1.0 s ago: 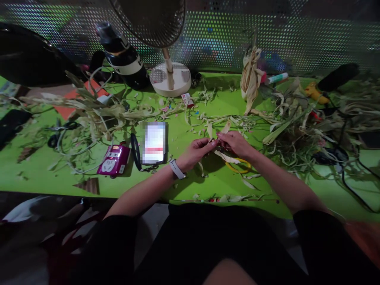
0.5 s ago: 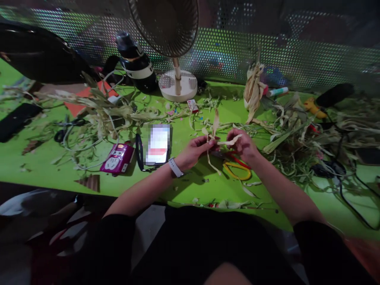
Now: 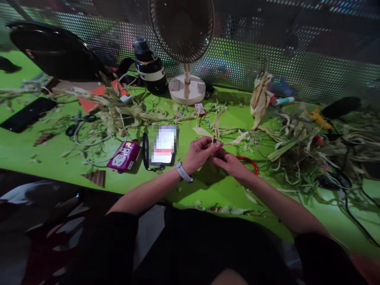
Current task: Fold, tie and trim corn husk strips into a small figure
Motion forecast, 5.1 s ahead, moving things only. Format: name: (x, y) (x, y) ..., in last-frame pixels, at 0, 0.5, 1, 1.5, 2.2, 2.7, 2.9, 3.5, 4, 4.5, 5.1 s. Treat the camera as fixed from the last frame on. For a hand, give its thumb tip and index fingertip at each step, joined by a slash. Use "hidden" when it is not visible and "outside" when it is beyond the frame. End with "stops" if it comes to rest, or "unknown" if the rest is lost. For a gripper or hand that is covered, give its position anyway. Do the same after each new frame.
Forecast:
knotted corn husk strips: (216, 142) (211, 139) (215, 139) (213, 133) (220, 149) (224, 154) (220, 150) (214, 145) (212, 144) (221, 155) (224, 161)
left hand: (222, 146)/(214, 148) (220, 142)/(211, 143) (222, 143)/(215, 143) (216, 138)/(216, 135) (222, 147)/(225, 149) (228, 157)/(224, 160) (224, 150)/(221, 154) (223, 152)/(219, 150) (218, 149)/(218, 147) (227, 155)/(224, 160) (230, 167)/(233, 166)
right hand: (211, 159)/(208, 161) (211, 161)/(210, 160) (215, 157)/(216, 158) (211, 162)/(213, 167) (229, 142)/(230, 149) (233, 138)/(229, 144) (232, 138)/(226, 144) (218, 159)/(218, 164) (221, 153)/(221, 154) (232, 138)/(228, 147) (230, 147)/(225, 145)

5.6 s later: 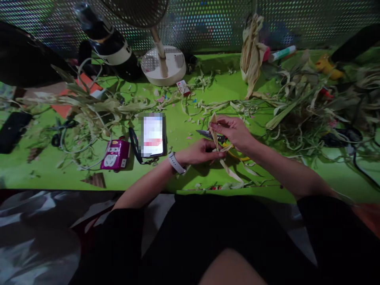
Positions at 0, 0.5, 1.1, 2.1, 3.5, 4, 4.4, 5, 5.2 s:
knotted corn husk strips: (218, 150) (211, 131) (197, 114) (195, 114) (204, 127) (208, 132) (214, 144) (202, 123) (201, 125)
left hand: (227, 156)/(224, 159) (214, 128)/(217, 135) (198, 114)/(201, 114) (199, 117)/(201, 113) (210, 129)/(212, 131) (216, 137)/(216, 138) (221, 150)/(220, 152) (205, 121)/(209, 126) (206, 122)/(208, 132)
right hand: (208, 124)/(211, 128) (214, 116)/(221, 125) (218, 119)/(219, 123) (208, 128)/(211, 136) (224, 114)/(218, 122) (221, 115)/(220, 115) (212, 122)/(212, 127) (208, 137)/(210, 136) (212, 133)/(212, 134)

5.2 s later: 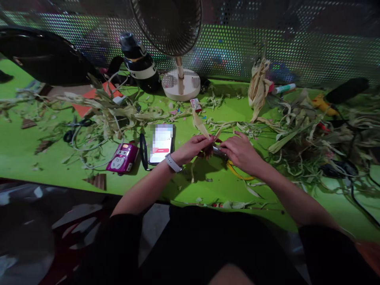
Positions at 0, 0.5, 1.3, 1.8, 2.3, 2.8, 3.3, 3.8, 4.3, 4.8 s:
knotted corn husk strips: (210, 140) (208, 142) (215, 149) (217, 150) (210, 134) (210, 141) (221, 163) (225, 154) (223, 152) (222, 146)
left hand: (216, 139)/(216, 148) (218, 141)/(209, 150) (220, 146)/(219, 154) (223, 151)/(220, 156) (212, 133)/(214, 133) (214, 141)/(210, 131) (217, 164)/(225, 169) (217, 156)/(228, 157) (222, 157)/(222, 149) (221, 145)/(222, 141)
right hand: (220, 149)/(219, 150) (220, 148)/(221, 152) (225, 148)/(220, 145) (223, 140)/(224, 141) (216, 150)/(213, 148) (226, 147)/(223, 148) (223, 150)/(227, 158) (229, 136)/(234, 148) (231, 135)/(232, 147) (222, 140)/(222, 146)

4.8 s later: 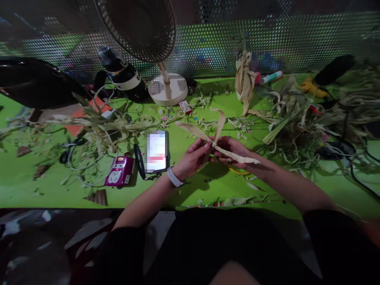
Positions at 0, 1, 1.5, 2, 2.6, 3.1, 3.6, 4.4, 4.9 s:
knotted corn husk strips: (214, 145) (201, 133) (202, 138) (208, 146) (206, 140) (205, 141) (216, 142) (206, 136) (207, 142)
left hand: (212, 145)/(213, 140) (205, 138)/(202, 130) (206, 143)/(206, 139) (206, 147)/(211, 147) (208, 141)/(206, 141) (211, 145)/(205, 147) (212, 151)/(216, 146) (205, 138)/(202, 136) (209, 146)/(210, 143)
right hand: (215, 139)/(215, 145) (214, 141)/(208, 150) (213, 148)/(213, 149) (211, 149)/(213, 148) (217, 140)/(213, 136) (213, 156)/(208, 156) (219, 138)/(218, 140) (211, 140)/(214, 136) (215, 144)/(212, 143)

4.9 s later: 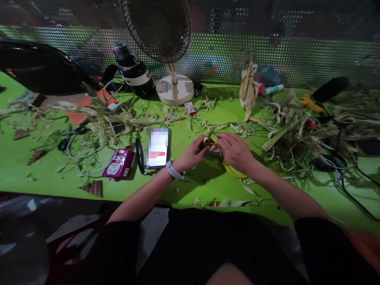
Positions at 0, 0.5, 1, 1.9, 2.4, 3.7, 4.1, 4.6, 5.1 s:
knotted corn husk strips: (210, 143) (211, 144) (211, 143) (211, 145) (212, 145) (224, 164) (222, 158) (213, 151) (203, 136)
left hand: (211, 146)/(212, 144) (213, 144)/(212, 139) (208, 141)/(202, 137) (213, 146)/(204, 142) (213, 149)/(207, 144) (225, 168)/(225, 172) (225, 157)/(223, 165) (217, 146)/(215, 151) (209, 138)/(207, 140)
right hand: (217, 145)/(214, 145) (217, 140)/(217, 140) (226, 146)/(219, 132) (217, 151)/(212, 148) (212, 149)/(218, 147) (216, 138)/(218, 141) (218, 134)/(219, 139) (220, 145)/(224, 147) (231, 129)/(231, 133)

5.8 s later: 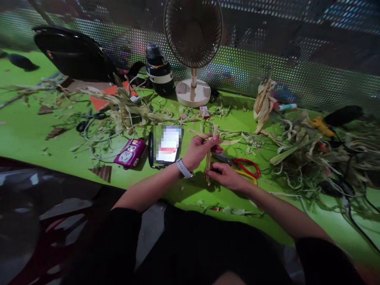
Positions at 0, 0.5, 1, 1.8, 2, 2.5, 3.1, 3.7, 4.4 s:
knotted corn husk strips: (211, 141) (223, 148) (226, 153) (215, 140) (219, 146) (226, 169) (225, 157) (227, 165) (235, 179)
left hand: (222, 138)/(217, 140) (230, 151)/(227, 148) (231, 157)/(229, 157) (220, 141)/(220, 137) (222, 144)/(223, 147) (235, 168)/(229, 173) (230, 150)/(227, 157) (236, 164)/(231, 169) (240, 179)/(234, 188)
right hand: (205, 171)/(209, 176) (238, 139)/(236, 152) (236, 142)/(235, 156) (223, 155)/(224, 164) (243, 143)/(241, 147) (228, 150)/(226, 153) (233, 152)/(237, 155) (229, 149)/(237, 153) (243, 150)/(245, 158)

